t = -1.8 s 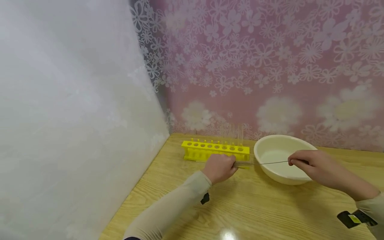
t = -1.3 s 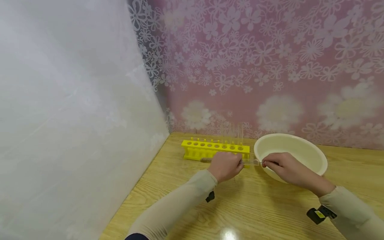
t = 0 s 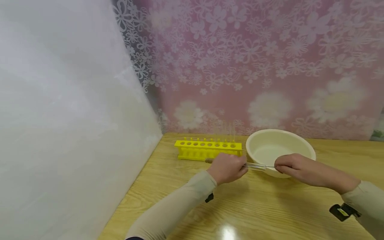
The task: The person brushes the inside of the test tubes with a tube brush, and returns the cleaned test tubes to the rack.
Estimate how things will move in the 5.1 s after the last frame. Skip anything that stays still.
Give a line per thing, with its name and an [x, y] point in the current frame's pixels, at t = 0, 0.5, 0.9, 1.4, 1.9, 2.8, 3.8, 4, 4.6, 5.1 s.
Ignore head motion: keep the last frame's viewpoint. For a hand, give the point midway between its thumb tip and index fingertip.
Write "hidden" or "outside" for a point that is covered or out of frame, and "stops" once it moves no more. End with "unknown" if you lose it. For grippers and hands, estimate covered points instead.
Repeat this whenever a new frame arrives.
wire tube brush with brown bristles: [244, 164] [258, 164] [278, 160] [309, 146] [316, 151] [317, 157] [317, 159] stops
clear glass test tube: [235, 163] [230, 163] [223, 161] [217, 159] [229, 156] [235, 150] [238, 149] [239, 149] [243, 147] [242, 145]
left hand: [246, 167] [240, 165] [232, 163] [228, 161] [240, 159] [248, 155] [249, 153] stops
right hand: [280, 172] [297, 169] [319, 157] [357, 148] [364, 153] [361, 158] stops

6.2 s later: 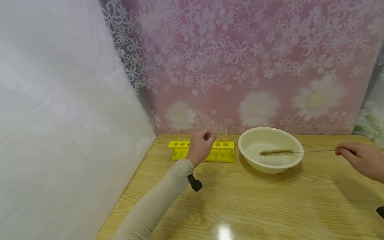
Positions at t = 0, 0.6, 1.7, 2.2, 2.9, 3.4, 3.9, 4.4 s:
wire tube brush with brown bristles: [300, 152] [298, 153] [295, 154] [289, 152] [288, 153] [289, 153] [290, 152] [293, 150]
clear glass test tube: [206, 137] [177, 128] [178, 135] [177, 138] [178, 138] stops
left hand: [217, 138] [186, 127] [190, 129] [190, 132] [190, 132] [182, 130] [205, 133] [215, 133]
right hand: [339, 149] [335, 149] [331, 150] [322, 148] [318, 149] [319, 149] [322, 147] [327, 147]

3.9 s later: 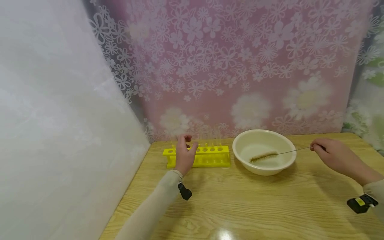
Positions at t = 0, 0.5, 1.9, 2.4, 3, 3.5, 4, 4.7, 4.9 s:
wire tube brush with brown bristles: [283, 153] [285, 151] [287, 145] [287, 144] [285, 145] [282, 147] [280, 147] [274, 148] [267, 151]
clear glass test tube: [200, 141] [200, 141] [202, 133] [213, 147] [222, 159] [222, 158] [221, 159] [223, 158] [226, 159]
left hand: [199, 138] [209, 138] [211, 131] [220, 150] [227, 163] [232, 161] [231, 161] [234, 161] [239, 160]
right hand: [313, 146] [318, 146] [322, 138] [321, 139] [321, 139] [319, 141] [315, 141] [307, 142] [300, 144]

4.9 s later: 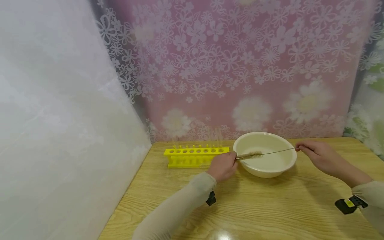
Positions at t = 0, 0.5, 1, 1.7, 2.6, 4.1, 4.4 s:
wire tube brush with brown bristles: [267, 153] [247, 159] [240, 160] [240, 161] [238, 163] [235, 168] [235, 168]
clear glass test tube: [227, 161] [232, 161] [230, 162] [230, 163] [228, 163] [227, 168] [227, 169]
left hand: [239, 162] [246, 162] [243, 162] [243, 165] [241, 165] [240, 170] [241, 171]
right hand: [300, 147] [276, 152] [268, 157] [267, 158] [269, 166] [268, 173] [269, 170]

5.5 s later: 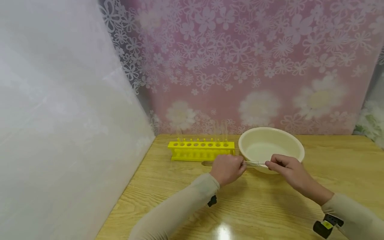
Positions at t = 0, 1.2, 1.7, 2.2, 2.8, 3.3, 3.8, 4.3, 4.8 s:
right hand: [274, 167] [273, 172] [272, 170] [273, 164] [270, 169] [270, 172] [269, 170] [270, 169] [263, 172]

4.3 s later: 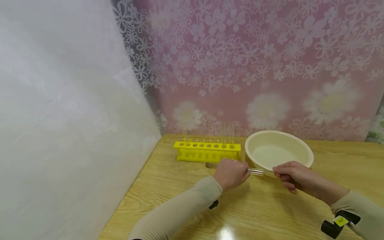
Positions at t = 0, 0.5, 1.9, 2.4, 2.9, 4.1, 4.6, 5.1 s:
wire tube brush with brown bristles: [244, 169] [242, 169] [261, 170] [270, 169] [276, 169] [254, 166] [238, 165] [242, 167]
clear glass test tube: [235, 169] [234, 169] [227, 168] [224, 169] [223, 168] [223, 166] [230, 166] [233, 167]
left hand: [247, 171] [246, 171] [240, 170] [238, 171] [238, 171] [234, 168] [243, 167] [246, 168]
right hand: [278, 173] [270, 176] [298, 175] [309, 174] [314, 171] [289, 166] [266, 169] [277, 173]

